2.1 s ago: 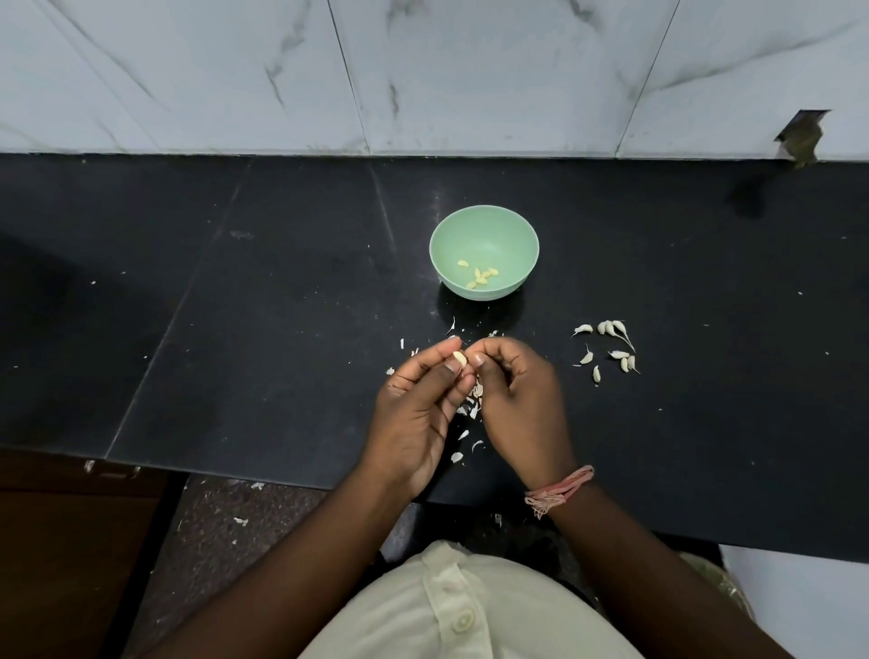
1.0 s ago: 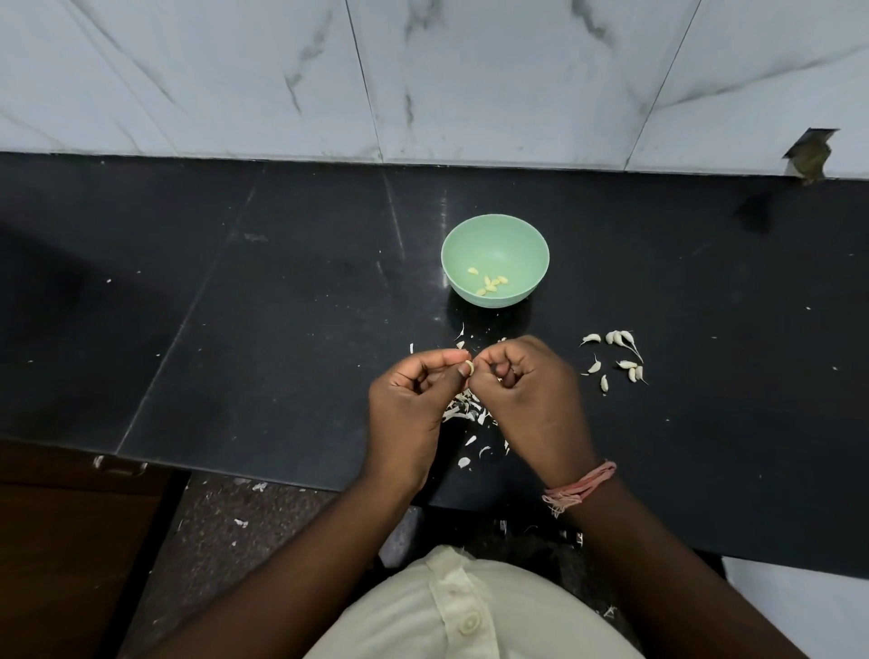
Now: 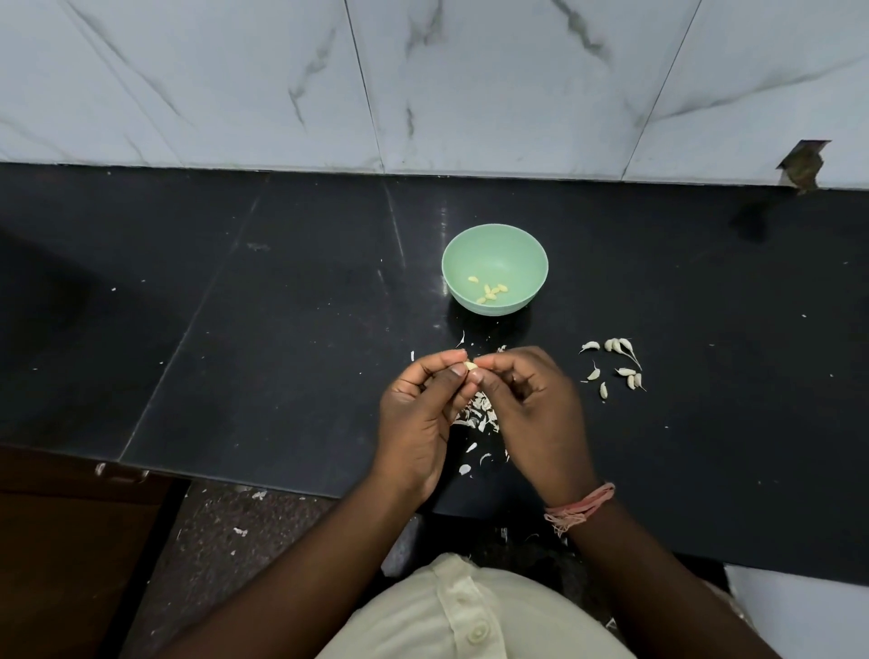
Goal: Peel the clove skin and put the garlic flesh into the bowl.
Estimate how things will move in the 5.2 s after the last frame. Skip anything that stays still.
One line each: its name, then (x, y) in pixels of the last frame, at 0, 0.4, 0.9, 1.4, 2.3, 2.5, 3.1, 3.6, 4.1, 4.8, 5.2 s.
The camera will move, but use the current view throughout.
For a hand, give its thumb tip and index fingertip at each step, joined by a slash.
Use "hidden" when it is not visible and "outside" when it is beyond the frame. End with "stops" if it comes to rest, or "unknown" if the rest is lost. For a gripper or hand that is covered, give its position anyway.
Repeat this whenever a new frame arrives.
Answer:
small pale garlic clove: (470, 365) (469, 368) (471, 367) (474, 356) (466, 364) (470, 358) (468, 353) (469, 353) (478, 347) (466, 328) (462, 332)
left hand: (461, 371)/(463, 356) (465, 372)/(463, 353) (464, 367)/(468, 345) (456, 359)/(465, 339) (461, 361)/(469, 355) (455, 358)/(466, 350) (464, 361)/(466, 346) (461, 361)/(471, 349) (463, 350)/(473, 344) (465, 340)/(469, 330) (463, 349)/(463, 330)
right hand: (480, 371)/(478, 364) (479, 373)/(472, 369) (479, 367)/(471, 368) (484, 358)/(471, 371) (478, 366)/(470, 363) (484, 358)/(477, 357) (476, 356)/(476, 356) (476, 356)/(475, 357) (492, 342)/(480, 348) (487, 329)/(482, 329) (478, 337)/(469, 333)

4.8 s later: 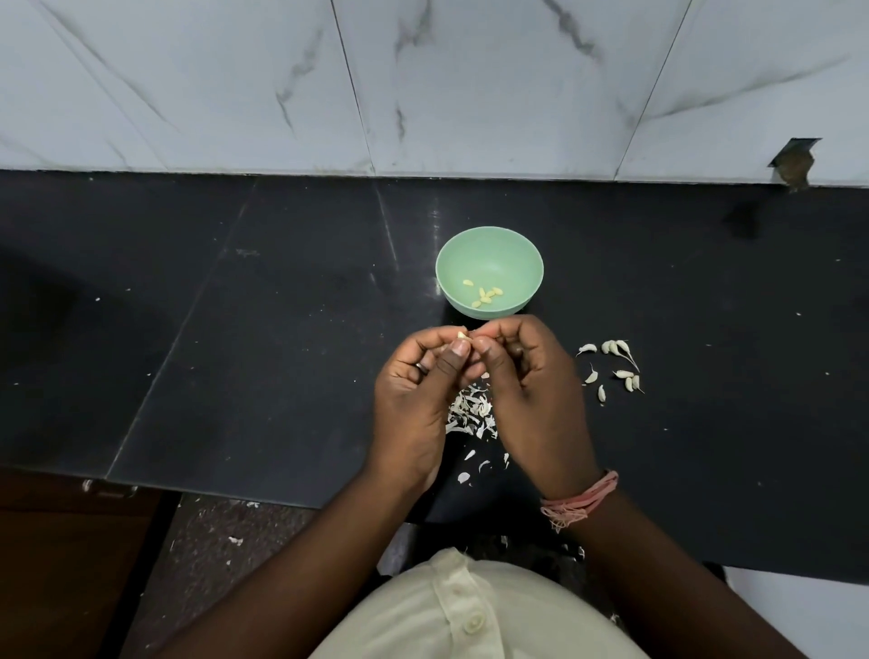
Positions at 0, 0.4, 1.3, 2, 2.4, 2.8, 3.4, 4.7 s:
small pale garlic clove: (463, 337) (459, 341) (463, 347) (455, 337) (459, 343) (460, 347) (469, 358) (475, 355)
right hand: (485, 338)/(479, 338) (476, 346)/(467, 342) (471, 341)/(460, 354) (497, 343)/(493, 361) (518, 371)/(502, 375) (474, 353)/(473, 340) (478, 366)/(480, 362) (488, 366)/(487, 360)

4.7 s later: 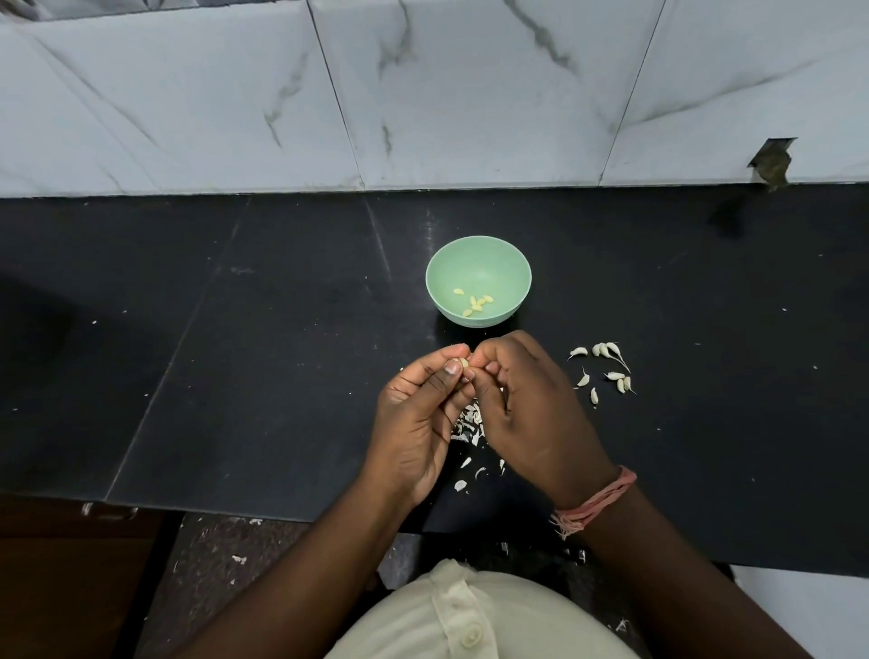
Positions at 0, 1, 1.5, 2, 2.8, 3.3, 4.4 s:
small pale garlic clove: (464, 363) (465, 327) (484, 316) (501, 306) stops
left hand: (457, 366)/(468, 353) (463, 329)/(464, 324) (462, 321)/(457, 308) (422, 350)/(458, 349) (530, 390)/(549, 400) (574, 365)/(579, 367) (528, 392)/(533, 385)
right hand: (477, 373)/(476, 367) (507, 351)/(511, 352) (516, 356)/(507, 354) (494, 388)/(479, 348) (616, 409)/(607, 407) (612, 368)/(613, 377) (538, 391)/(535, 401)

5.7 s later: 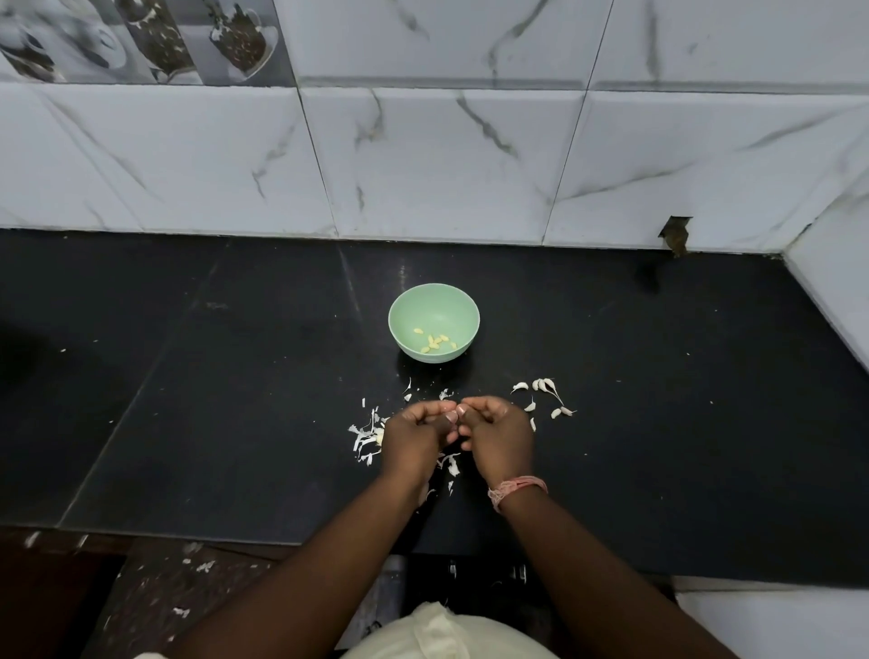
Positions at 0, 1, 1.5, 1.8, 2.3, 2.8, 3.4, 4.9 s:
small pale garlic clove: (456, 412) (450, 408) (450, 413) (448, 405) (454, 405) (455, 401) (434, 403) (438, 398)
left hand: (455, 419)/(456, 414) (438, 415)/(448, 413) (441, 417)/(447, 407) (437, 411)/(446, 402) (447, 410)/(452, 398) (443, 406)/(451, 393) (427, 409)/(433, 399) (432, 408)/(439, 406)
right hand: (465, 411)/(461, 408) (459, 415)/(452, 407) (460, 420)/(450, 415) (452, 413)/(446, 417) (456, 413)/(454, 414) (465, 408)/(453, 409) (476, 415)/(467, 415) (447, 410)/(441, 407)

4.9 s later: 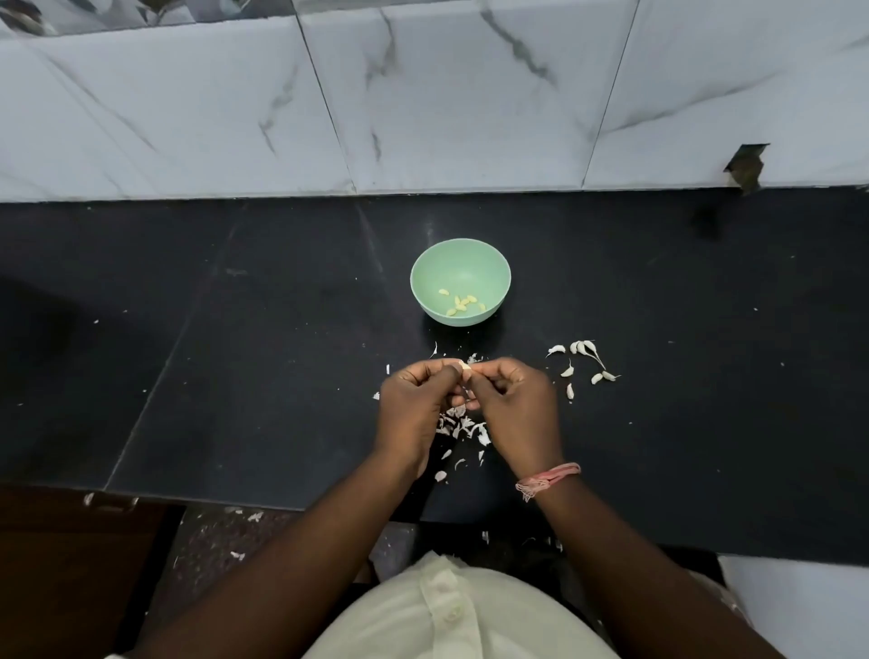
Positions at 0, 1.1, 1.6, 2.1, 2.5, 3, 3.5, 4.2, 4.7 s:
left hand: (458, 376)/(466, 374) (452, 373)/(458, 374) (449, 382)/(456, 384) (449, 377)/(454, 384) (451, 371)/(456, 370) (443, 375)/(453, 370) (451, 373)/(455, 369) (454, 377)/(453, 397) (455, 376)/(465, 378)
right hand: (475, 378)/(468, 374) (461, 380)/(457, 384) (463, 387)/(453, 379) (463, 367)/(454, 381) (464, 362)/(459, 366) (465, 360)/(457, 368) (468, 360)/(463, 364) (464, 368)/(456, 380) (470, 364)/(462, 375)

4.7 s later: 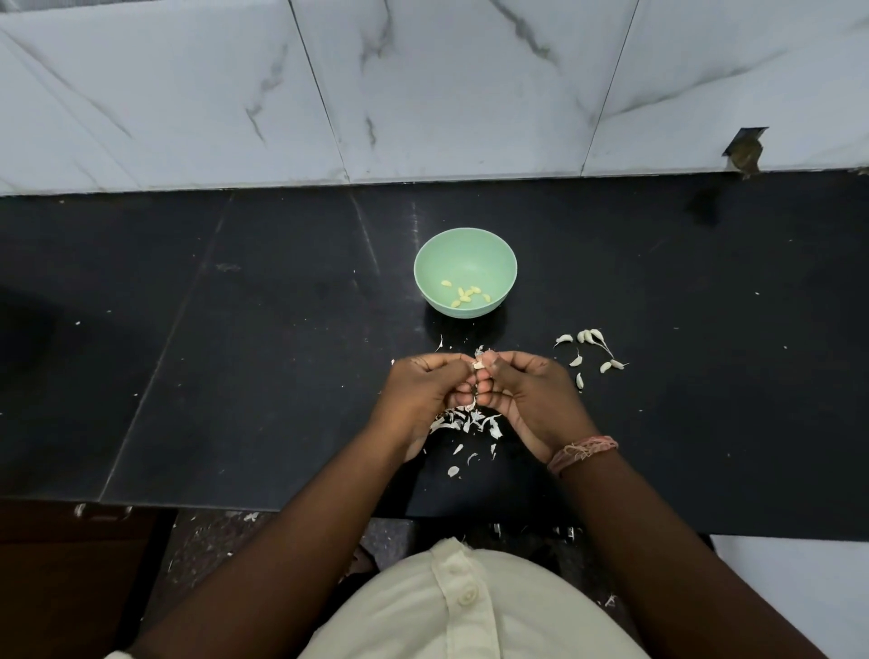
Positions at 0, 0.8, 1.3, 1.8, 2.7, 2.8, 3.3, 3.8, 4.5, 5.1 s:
small pale garlic clove: (477, 364) (465, 362) (479, 365) (477, 392) (478, 393) (475, 393) (470, 386) (472, 386) (471, 384) (462, 405)
left hand: (468, 370)/(479, 371) (457, 371)/(465, 372) (470, 370)/(476, 367) (470, 395)/(477, 391) (474, 395)/(478, 386) (471, 393)/(474, 385) (463, 390)/(466, 377) (464, 388)/(462, 373) (470, 396)/(468, 378) (456, 408)/(451, 386)
right hand: (484, 357)/(475, 368) (468, 371)/(467, 360) (480, 377)/(478, 366) (487, 390)/(477, 393) (486, 386)/(476, 395) (483, 384)/(474, 397) (479, 378)/(467, 388) (483, 378)/(467, 386) (484, 378)/(472, 381) (485, 401)/(484, 405)

